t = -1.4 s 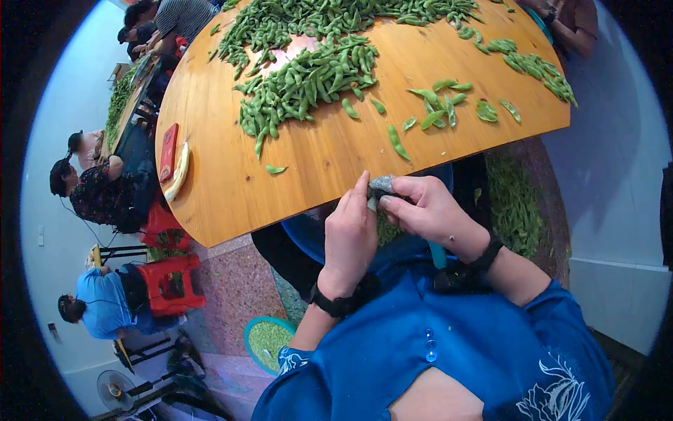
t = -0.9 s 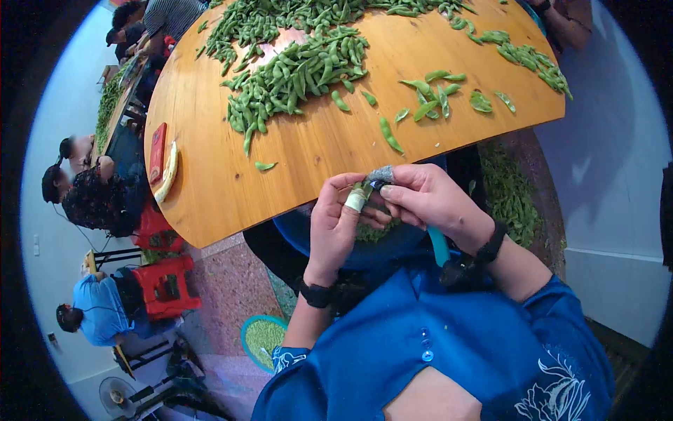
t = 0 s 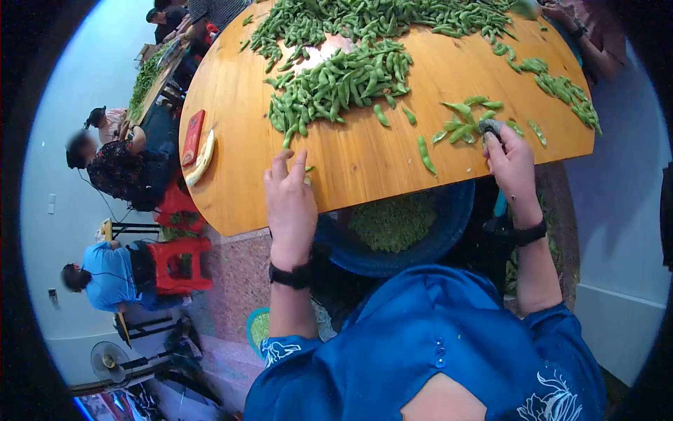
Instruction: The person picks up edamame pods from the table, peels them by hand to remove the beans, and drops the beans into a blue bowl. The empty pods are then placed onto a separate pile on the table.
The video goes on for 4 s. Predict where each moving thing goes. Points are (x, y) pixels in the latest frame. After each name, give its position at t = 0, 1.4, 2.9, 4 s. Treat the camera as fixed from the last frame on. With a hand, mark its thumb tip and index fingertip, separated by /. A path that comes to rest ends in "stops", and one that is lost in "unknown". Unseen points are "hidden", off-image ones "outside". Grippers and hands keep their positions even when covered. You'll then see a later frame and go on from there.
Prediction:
teal-handled peeling tool: (501, 203) (468, 276) (462, 263) (474, 242)
small green edamame pod: (309, 169) (407, 216) (399, 202) (421, 163)
left hand: (303, 181)/(307, 162) (394, 221)/(398, 183) (379, 211)/(384, 198) (411, 178)/(411, 154)
right hand: (487, 137)/(482, 132) (418, 221)/(416, 227) (419, 206)/(407, 193) (432, 180)/(424, 188)

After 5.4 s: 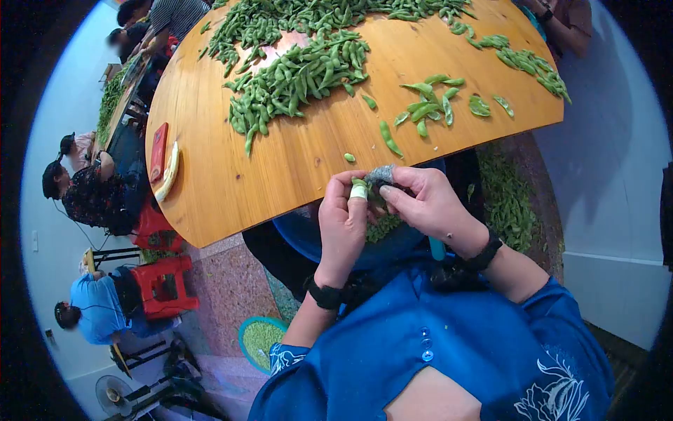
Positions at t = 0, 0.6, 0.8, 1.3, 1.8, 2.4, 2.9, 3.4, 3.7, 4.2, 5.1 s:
teal-handled peeling tool: (436, 247) (445, 242) (447, 238) (448, 250) (436, 249) (412, 258) (481, 185) (586, 188) (584, 199) (580, 204) (566, 214)
small green edamame pod: (361, 182) (346, 174) (366, 174) (379, 189) (368, 195) (341, 197) hidden hidden hidden hidden hidden
left hand: (362, 189)/(361, 168) (354, 185)/(350, 172) (365, 194)/(358, 162) (375, 204)/(371, 170) (363, 207)/(369, 181) (341, 205)/(357, 199) (352, 221)/(353, 200) unknown
right hand: (383, 192)/(370, 185) (397, 185)/(383, 187) (392, 181)/(383, 187) (393, 200)/(390, 203) (389, 195)/(375, 199) (362, 205)/(351, 204) (444, 119)/(438, 108) unknown

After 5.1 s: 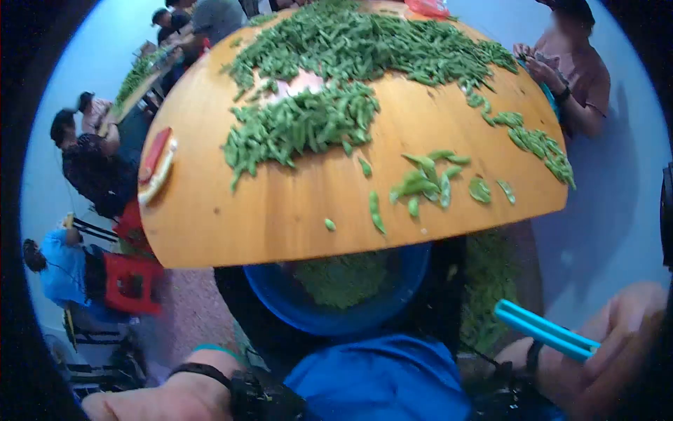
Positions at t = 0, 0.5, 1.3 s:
teal-handled peeling tool: (550, 332) (531, 311) (441, 294)

